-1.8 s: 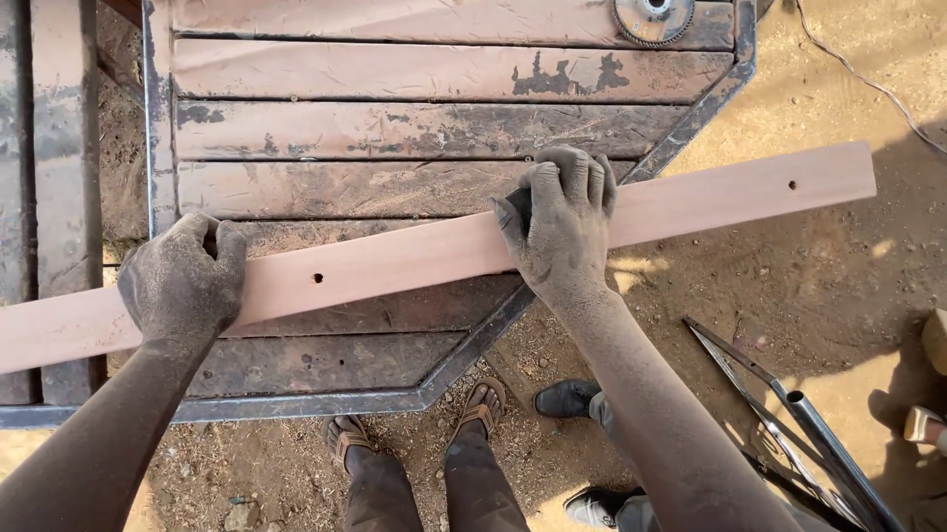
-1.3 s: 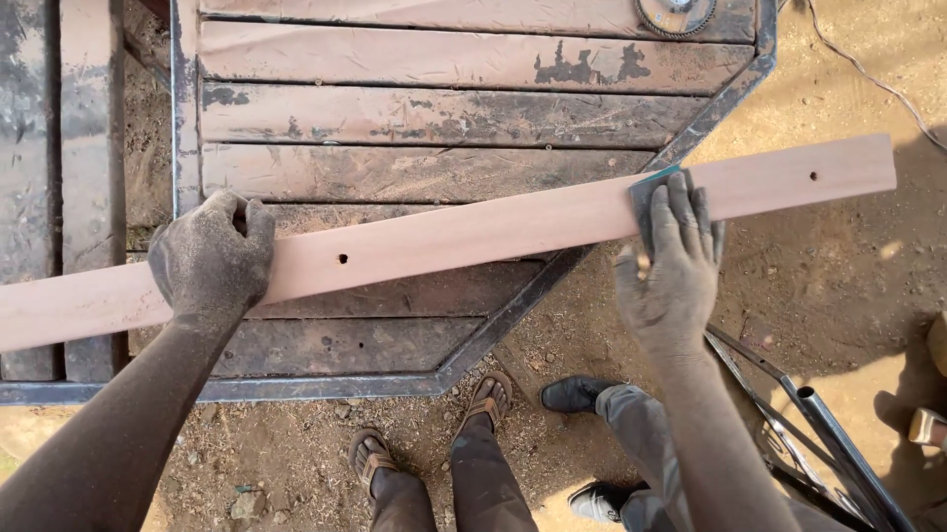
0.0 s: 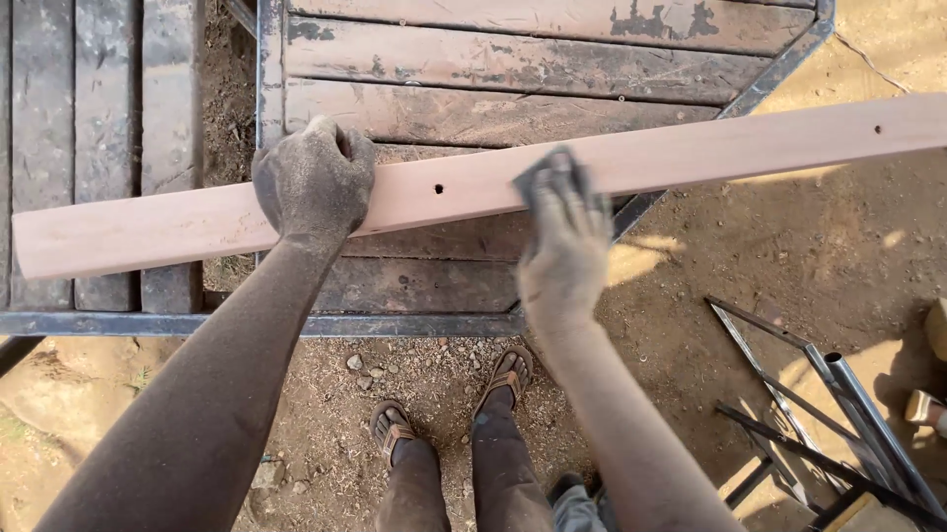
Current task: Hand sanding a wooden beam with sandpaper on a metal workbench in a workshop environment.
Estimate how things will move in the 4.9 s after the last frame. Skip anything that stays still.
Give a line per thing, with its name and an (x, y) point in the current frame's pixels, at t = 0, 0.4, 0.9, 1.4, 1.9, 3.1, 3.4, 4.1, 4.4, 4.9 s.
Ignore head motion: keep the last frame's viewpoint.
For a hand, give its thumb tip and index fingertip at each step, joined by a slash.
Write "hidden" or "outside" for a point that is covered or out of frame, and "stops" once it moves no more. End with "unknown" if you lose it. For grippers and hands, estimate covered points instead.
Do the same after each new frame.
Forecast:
long pinkish wooden beam with drilled holes: (488, 183) (482, 185) (479, 192) (475, 198) (469, 200) (507, 183) (511, 164) (435, 136) (443, 133) (446, 130)
dark folded sandpaper: (552, 183) (666, 165) (508, 204) (699, 157) (834, 126) outside (939, 155) (844, 86) (555, 148) (837, 72)
left hand: (355, 132)/(347, 159) (342, 133)/(331, 155) (335, 142)/(327, 169) (342, 148)/(334, 176) (334, 151)/(324, 179) (477, 208)/(418, 155) (566, 180)/(511, 126) (493, 42)/(473, 92) (483, 27)/(470, 79) (491, 30)/(476, 80)
right hand: (545, 225)/(530, 174) (675, 194)/(659, 157) (520, 240)/(499, 196) (685, 198)/(698, 140) (833, 170)/(835, 112) outside (926, 177)/outside (807, 94)/(840, 60) (516, 185)/(514, 142) (801, 65)/(820, 43)

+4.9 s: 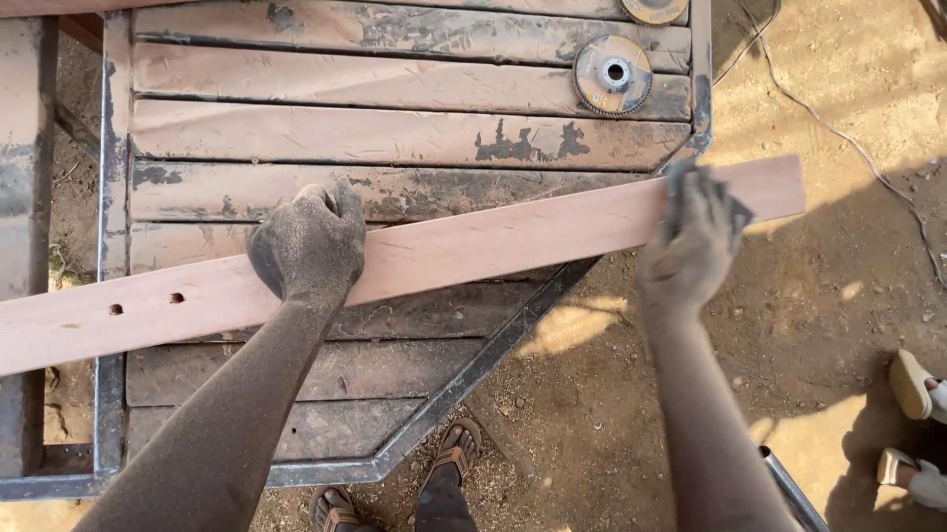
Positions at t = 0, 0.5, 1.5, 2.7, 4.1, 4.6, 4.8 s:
long pinkish wooden beam with drilled holes: (296, 278) (300, 273) (310, 271) (309, 278) (308, 263) (303, 261) (295, 262)
dark folded sandpaper: (701, 204) (735, 184) (632, 236) (786, 197) (426, 303) stops
right hand: (666, 196)/(685, 173) (723, 193)/(713, 168) (597, 249)/(601, 210) (738, 205)/(756, 161) (381, 347)/(386, 293) (393, 338)/(382, 297) (388, 338)/(378, 296)

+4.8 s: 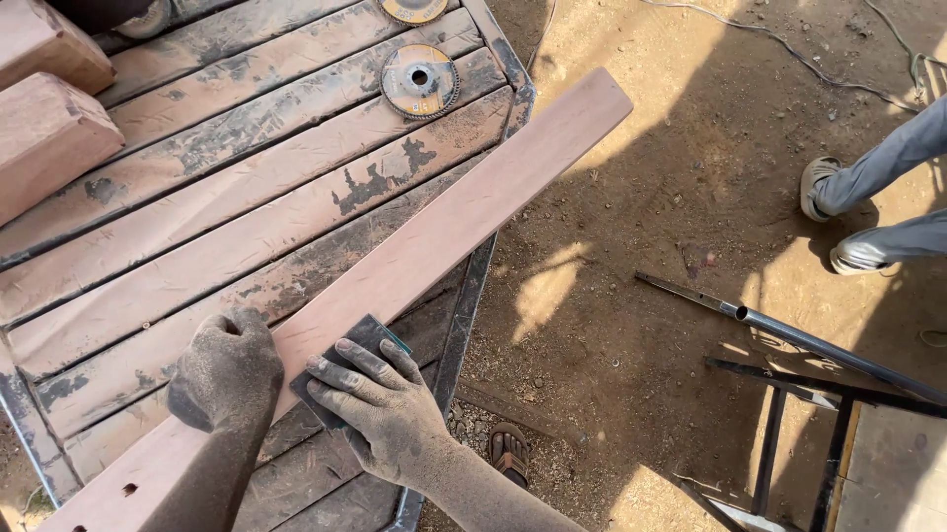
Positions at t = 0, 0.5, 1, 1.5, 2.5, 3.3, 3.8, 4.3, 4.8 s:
long pinkish wooden beam with drilled holes: (229, 396) (243, 394) (255, 384) (252, 390) (244, 393) (237, 400) (242, 398) (246, 397) (232, 410)
dark folded sandpaper: (351, 371) (342, 379) (343, 371) (336, 372) (493, 214) (466, 227) (419, 258) (342, 333) (434, 255)
left hand: (228, 311)/(258, 350) (272, 311)/(266, 334) (288, 328)/(274, 343) (288, 332)/(267, 345) (285, 335)/(262, 340) (280, 335)/(257, 345) (285, 333)/(263, 347) (240, 326)/(244, 355) (229, 335)/(241, 364)
right hand: (337, 419)/(307, 389) (298, 405)/(288, 373) (300, 392)/(298, 356) (292, 398)/(294, 359) (462, 224)/(465, 197) (435, 238)/(436, 212) (381, 271)/(384, 239) (313, 386)/(296, 363) (400, 290)/(389, 260)

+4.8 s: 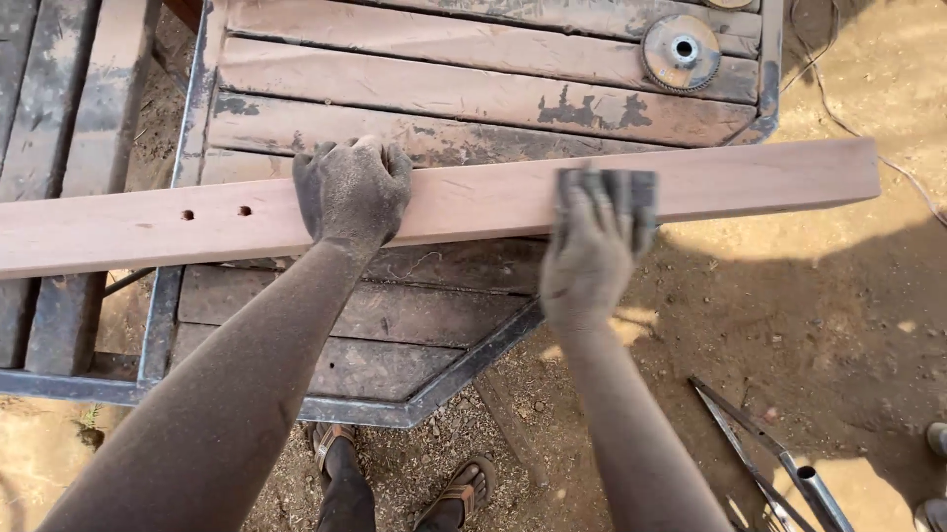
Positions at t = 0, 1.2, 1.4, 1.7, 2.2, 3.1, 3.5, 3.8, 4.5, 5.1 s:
dark folded sandpaper: (607, 199) (660, 187) (561, 206) (706, 190) (871, 185) (852, 178) (861, 157) (878, 167) (862, 182) (818, 222)
left hand: (396, 148)/(383, 181) (398, 149)/(382, 183) (401, 154)/(382, 189) (387, 156)/(385, 182) (388, 163)/(381, 186) (399, 161)/(380, 189) (389, 166)/(383, 192) stops
right hand: (552, 211)/(563, 178) (619, 200)/(623, 171) (526, 240)/(519, 206) (655, 167)/(673, 145) (826, 175)/(844, 156) (814, 191)/(819, 160) (854, 164)/(846, 154) (850, 165)/(847, 149) (833, 215)/(839, 159) (778, 237)/(798, 203)

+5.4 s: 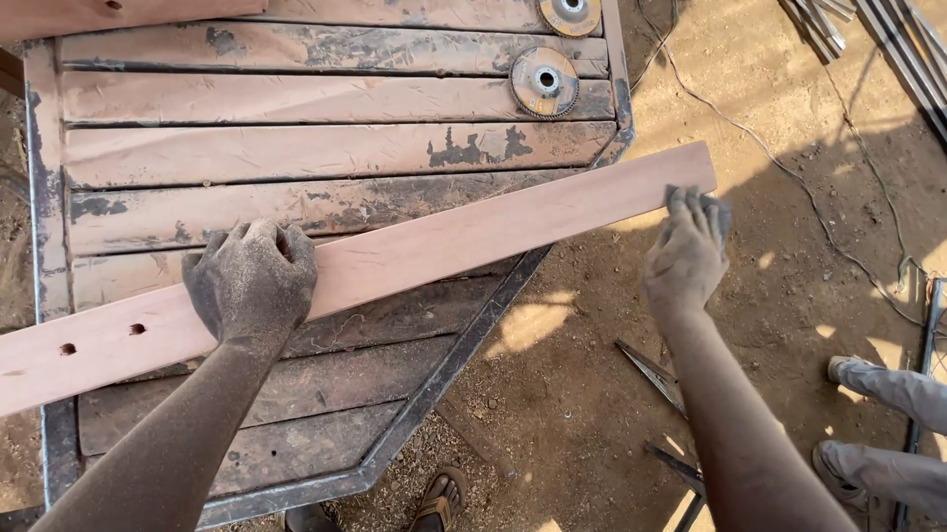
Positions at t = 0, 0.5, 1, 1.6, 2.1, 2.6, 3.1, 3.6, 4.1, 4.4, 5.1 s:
dark folded sandpaper: (698, 211) (681, 214) (694, 204) (680, 213) (651, 202) (705, 172) (654, 186) (577, 201) (677, 193) (400, 264) (446, 233)
right hand: (671, 226)/(677, 191) (642, 224)/(658, 193) (670, 226)/(666, 191) (645, 233)/(654, 195) (622, 225)/(622, 183) (685, 170)/(678, 164) (631, 210)/(624, 173) (542, 221)/(545, 189) (651, 203)/(652, 177) (366, 317)/(354, 285) (431, 271)/(412, 246)

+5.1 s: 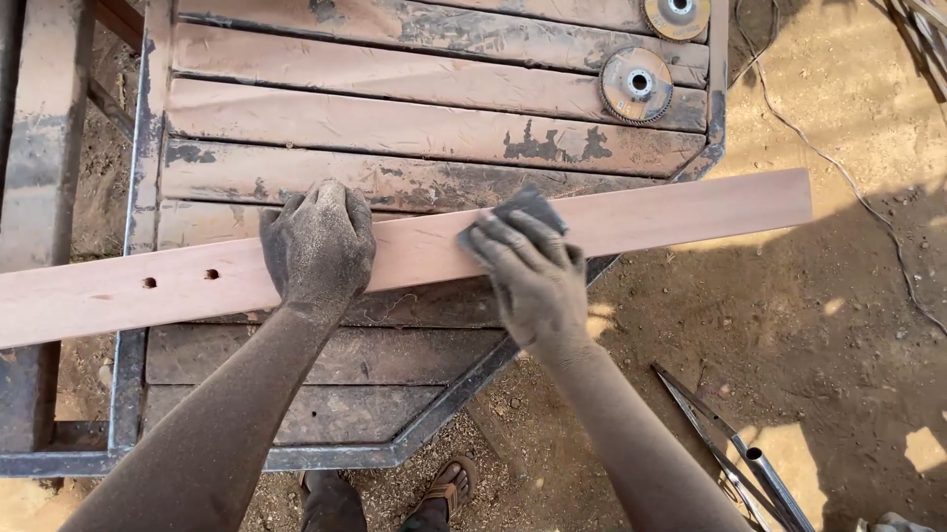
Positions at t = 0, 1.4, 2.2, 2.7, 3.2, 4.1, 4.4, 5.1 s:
long pinkish wooden beam with drilled holes: (321, 263) (311, 266) (311, 266) (323, 268) (327, 267) (300, 271) (277, 271) (279, 264)
dark folded sandpaper: (512, 229) (398, 244) (219, 263) (453, 206) (559, 208) (468, 218) (468, 218) (510, 229)
left hand: (352, 190)/(345, 214) (108, 228)/(94, 253) (105, 227)/(96, 252) (114, 221)/(121, 244) (158, 304)/(153, 267) (228, 231)/(181, 199) (162, 196)/(186, 230) (161, 196)/(137, 209)
right hand: (490, 266)/(475, 238) (380, 284)/(367, 252) (187, 285)/(169, 253) (441, 202)/(457, 169) (556, 236)/(534, 175) (442, 234)/(460, 206) (454, 232)/(482, 196) (497, 260)/(482, 196)

